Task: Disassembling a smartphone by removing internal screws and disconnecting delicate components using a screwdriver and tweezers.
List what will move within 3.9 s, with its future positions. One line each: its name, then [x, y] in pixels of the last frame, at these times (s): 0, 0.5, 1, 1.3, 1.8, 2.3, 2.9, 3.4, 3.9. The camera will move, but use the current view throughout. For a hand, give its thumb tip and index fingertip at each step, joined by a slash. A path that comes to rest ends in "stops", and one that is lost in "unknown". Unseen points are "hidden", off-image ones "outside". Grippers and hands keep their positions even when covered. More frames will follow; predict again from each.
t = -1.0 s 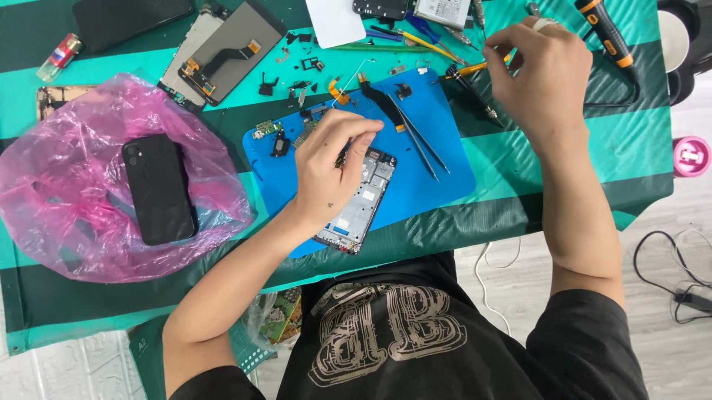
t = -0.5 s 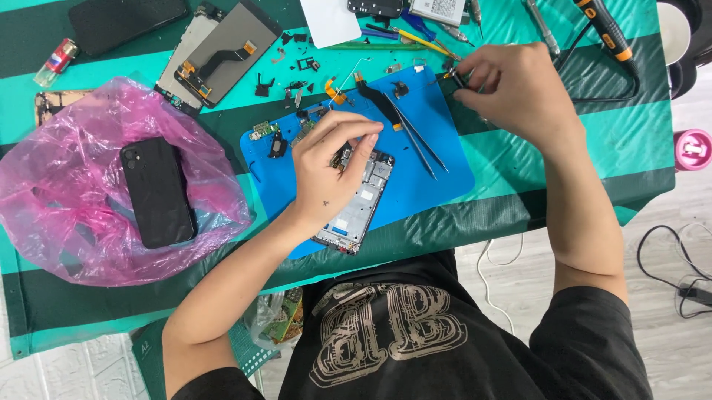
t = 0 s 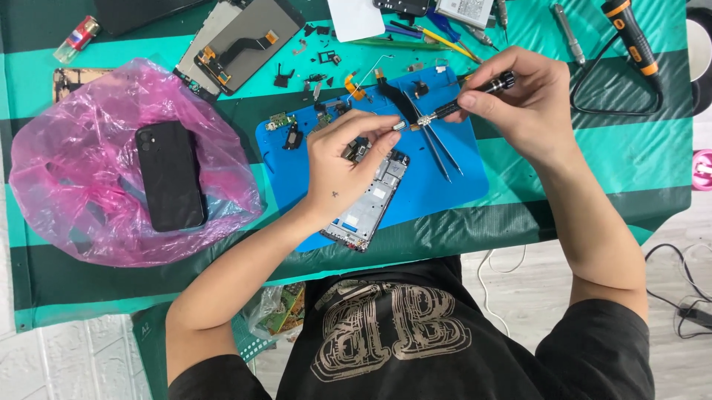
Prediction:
black precision screwdriver: [462, 102] [459, 102] [455, 106] [453, 116] [448, 129] [452, 119] [445, 121] [445, 121] [464, 117]
small metal phone component: [398, 126] [397, 129] [393, 130] [384, 120] hidden hidden [391, 124] [396, 126] [389, 123]
left hand: [398, 135]/[398, 121] [399, 136]/[400, 125] [394, 136]/[396, 128] [377, 125]/[382, 115] [378, 120]/[383, 115] [379, 122]/[390, 109] [385, 130]/[390, 107] [389, 133]/[393, 110] [384, 127]/[385, 103]
right hand: [459, 99]/[471, 87] [457, 100]/[468, 86] [455, 100]/[458, 89] [454, 117]/[449, 107] [445, 133]/[449, 123] [420, 123]/[425, 117] [410, 127]/[420, 118] [411, 129]/[420, 120] [432, 112]/[444, 111]

